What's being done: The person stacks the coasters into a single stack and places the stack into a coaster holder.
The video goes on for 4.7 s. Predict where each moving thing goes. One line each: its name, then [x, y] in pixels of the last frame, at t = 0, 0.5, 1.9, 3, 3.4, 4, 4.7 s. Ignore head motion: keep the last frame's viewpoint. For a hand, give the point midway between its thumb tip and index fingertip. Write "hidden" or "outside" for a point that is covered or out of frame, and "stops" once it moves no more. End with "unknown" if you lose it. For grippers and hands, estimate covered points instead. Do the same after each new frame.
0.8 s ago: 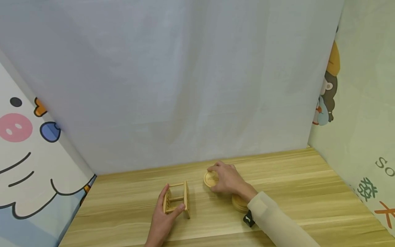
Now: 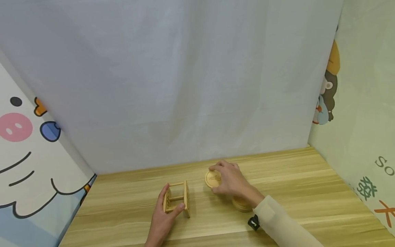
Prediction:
round wooden coaster: [214, 178] [216, 179] [225, 185] [235, 190] [238, 190] [243, 191] [244, 193]
right hand: [208, 176] [210, 175] [218, 182] [227, 186] [229, 187] [233, 187] [234, 189]

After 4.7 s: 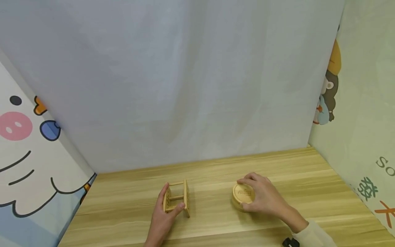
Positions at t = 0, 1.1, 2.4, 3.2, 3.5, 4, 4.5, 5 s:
right hand: [234, 189] [233, 189] [240, 197] stops

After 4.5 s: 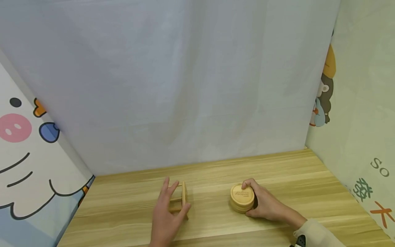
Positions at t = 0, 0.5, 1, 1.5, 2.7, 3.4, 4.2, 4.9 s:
round wooden coaster: [243, 193] [242, 193] [243, 194] [242, 193] [240, 194] [237, 196] [231, 195] [225, 192]
stack of round wooden coasters: [241, 200] [241, 200] [242, 200] [242, 200] [240, 201] [238, 203] [234, 201] [233, 194]
left hand: [183, 188] [204, 192] [222, 191] [224, 188] [226, 188] [224, 189] [219, 187] [219, 186]
right hand: [239, 197] [239, 197] [239, 198] [239, 198] [237, 198] [235, 200] [230, 197] [226, 190]

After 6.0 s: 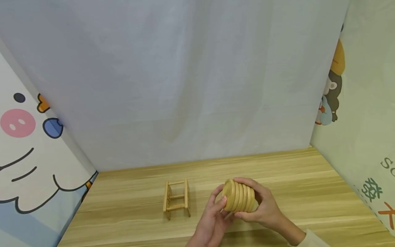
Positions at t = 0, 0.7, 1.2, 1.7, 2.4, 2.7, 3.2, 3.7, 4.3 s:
round wooden coaster: [229, 195] [224, 196] [219, 197] [212, 193] [203, 191] [198, 190] [186, 191] [179, 190] [171, 189]
stack of round wooden coasters: [239, 196] [234, 197] [230, 197] [223, 194] [213, 192] [208, 191] [196, 191] [189, 190] [180, 189]
left hand: [221, 184] [215, 183] [211, 185] [207, 182] [199, 181] [194, 181] [183, 181] [178, 181] [170, 180]
right hand: [231, 192] [225, 192] [219, 193] [213, 189] [204, 187] [198, 187] [187, 186] [182, 185] [174, 184]

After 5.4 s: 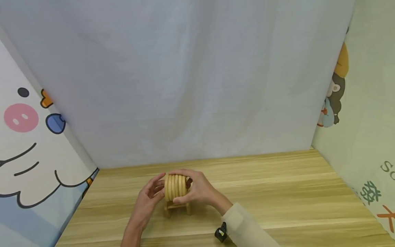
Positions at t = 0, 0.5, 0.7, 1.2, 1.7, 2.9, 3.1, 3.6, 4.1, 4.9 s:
left hand: [166, 177] [165, 178] [165, 180] [164, 182] [165, 183] [166, 186] [166, 185] [166, 182] [167, 182] [163, 178]

